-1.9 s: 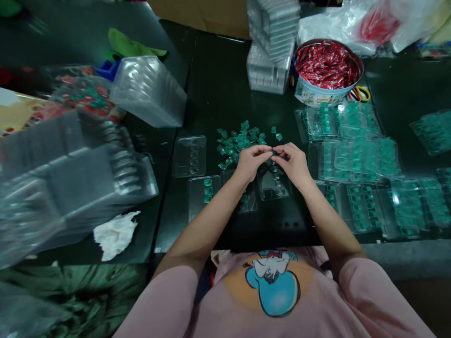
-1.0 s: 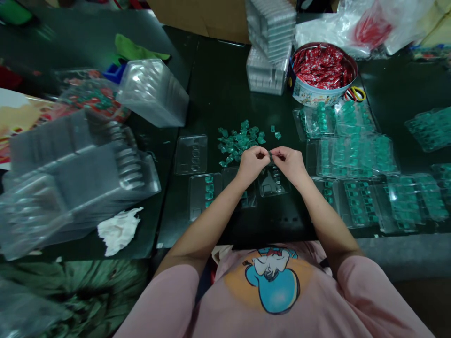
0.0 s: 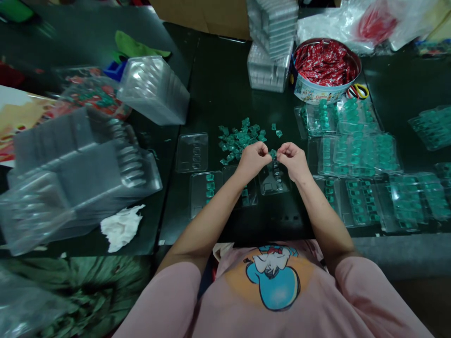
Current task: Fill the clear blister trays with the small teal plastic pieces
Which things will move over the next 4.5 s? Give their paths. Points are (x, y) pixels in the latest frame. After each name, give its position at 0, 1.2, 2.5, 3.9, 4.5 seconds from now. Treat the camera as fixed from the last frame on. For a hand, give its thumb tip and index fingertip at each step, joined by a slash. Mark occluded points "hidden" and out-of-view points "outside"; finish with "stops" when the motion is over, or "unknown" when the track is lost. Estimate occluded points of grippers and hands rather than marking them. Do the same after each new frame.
small teal plastic piece: (279, 133) (279, 133) (277, 134) (271, 147) (274, 148)
left hand: (268, 158)/(267, 157) (277, 152)/(275, 150) (275, 150)/(275, 145) (268, 152)/(265, 146) (270, 153)/(268, 145)
right hand: (276, 155)/(280, 153) (286, 150)/(287, 146) (277, 137)/(275, 132) (273, 150)/(274, 149) (279, 148)/(279, 145)

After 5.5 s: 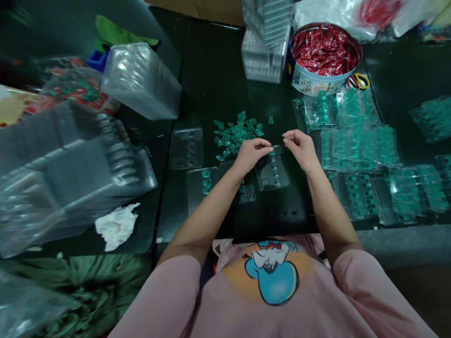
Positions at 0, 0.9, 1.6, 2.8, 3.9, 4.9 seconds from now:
small teal plastic piece: (272, 149) (269, 149) (270, 150) (274, 158) stops
small teal plastic piece: (271, 120) (271, 120) (271, 120) (271, 120) (273, 147) (274, 156)
left hand: (273, 149)/(271, 147) (270, 147)/(268, 143) (271, 144)/(269, 143) (275, 162)/(279, 161) (272, 148)/(270, 145) (272, 161)/(278, 152)
right hand: (284, 140)/(282, 138) (277, 150)/(275, 149) (271, 152)/(268, 152) (284, 154)/(280, 150) (275, 152)/(271, 146) (277, 155)/(282, 150)

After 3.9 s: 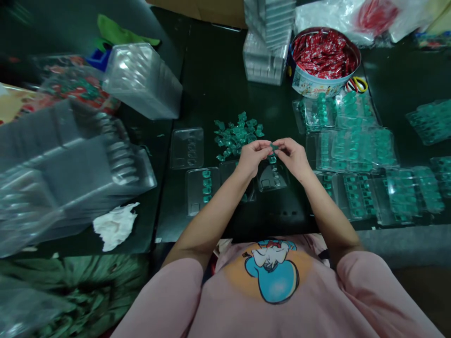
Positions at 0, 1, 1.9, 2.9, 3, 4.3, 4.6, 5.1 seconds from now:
small teal plastic piece: (274, 147) (275, 156) (275, 166) stops
small teal plastic piece: hidden hidden hidden (263, 138) (264, 137) (271, 156) (276, 157) (283, 152)
left hand: (274, 149)/(271, 145) (273, 161)/(279, 152) (276, 170)/(278, 166) (262, 139)/(262, 137) (262, 139)/(262, 137) (271, 156)/(269, 150) (273, 157)/(271, 152) (281, 156)/(278, 146)
right hand: (276, 152)/(272, 147) (278, 155)/(283, 151) (286, 152)/(290, 150) (264, 143)/(264, 138) (264, 143)/(264, 137) (271, 153)/(271, 153) (274, 157)/(277, 154) (284, 151)/(292, 150)

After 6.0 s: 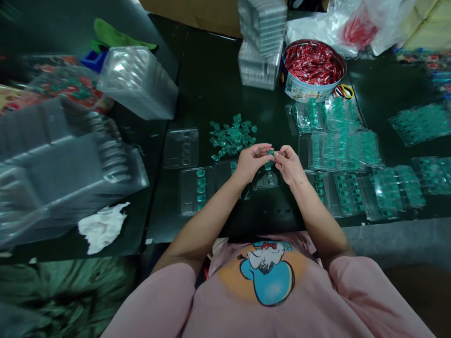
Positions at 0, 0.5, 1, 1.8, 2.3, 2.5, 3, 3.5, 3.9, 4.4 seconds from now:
small teal plastic piece: (271, 153) (271, 157) (269, 165) (268, 173) (269, 174) (269, 174) (269, 175) (269, 175) hidden hidden
small teal plastic piece: hidden hidden (254, 130) (254, 130) (254, 130) (255, 129) (255, 146) (270, 181) (272, 180) hidden
left hand: (274, 158)/(272, 147) (270, 154)/(267, 150) (270, 164)/(266, 158) (263, 172)/(271, 171) (269, 177)/(276, 176) (269, 178)/(275, 177) (257, 150)/(255, 145) (268, 182)/(273, 178) (272, 183)/(276, 182) (270, 190)/(276, 183)
right hand: (274, 153)/(282, 152) (274, 155)/(280, 151) (271, 163)/(276, 160) (275, 172)/(272, 175) (276, 152)/(270, 152) (262, 134)/(255, 130) (259, 149)/(256, 144) (283, 162)/(281, 161) stops

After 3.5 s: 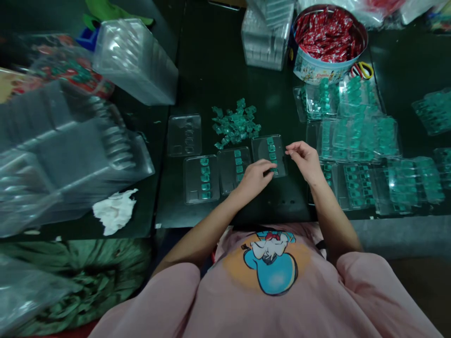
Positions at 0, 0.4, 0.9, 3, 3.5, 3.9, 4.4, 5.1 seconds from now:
clear blister tray: (269, 156) (269, 156) (267, 157) (224, 180) (212, 184) (257, 179) (380, 180) (380, 180)
clear blister tray: (235, 170) (235, 170) (235, 170) (224, 183) (209, 187) (252, 181) (371, 182) (369, 182)
clear blister tray: (202, 179) (202, 179) (202, 179) (202, 189) (205, 188) (248, 182) (369, 183) (367, 183)
left hand: (272, 172)/(278, 167) (277, 173)/(281, 172) (275, 181)/(280, 172) (223, 189)/(205, 167) (206, 191)/(181, 177) (254, 178)/(237, 160) (371, 185)/(344, 159) (349, 197)/(346, 167)
right hand: (289, 151)/(287, 150) (288, 152)/(285, 151) (289, 155)/(283, 149) (237, 175)/(237, 159) (222, 183)/(222, 165) (268, 176)/(271, 160) (386, 179)/(394, 167) (393, 182)/(401, 171)

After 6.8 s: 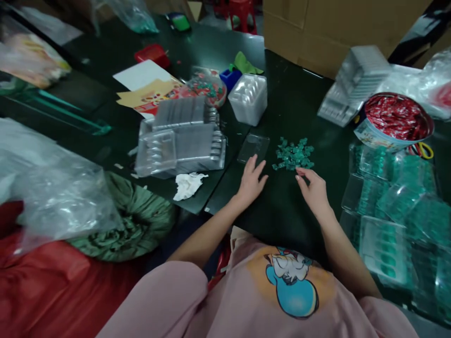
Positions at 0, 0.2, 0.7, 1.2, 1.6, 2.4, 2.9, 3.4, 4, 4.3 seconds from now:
clear blister tray: (254, 149) (255, 152) (277, 195) (284, 188) stops
left hand: (267, 177)/(268, 164) (255, 173)/(257, 167) (276, 217)/(277, 218) (287, 192)/(288, 189) (293, 170)/(292, 164) (286, 168)/(287, 170) (288, 170)/(288, 173) (287, 177)/(291, 173) stops
right hand: (299, 177)/(295, 170) (289, 172)/(285, 166) (296, 172)/(292, 167) (298, 168)/(294, 166) (295, 170)/(292, 170) (300, 169)/(295, 170) (292, 172)/(289, 172) (317, 173)/(314, 173) (301, 168)/(296, 165) (301, 167)/(297, 165)

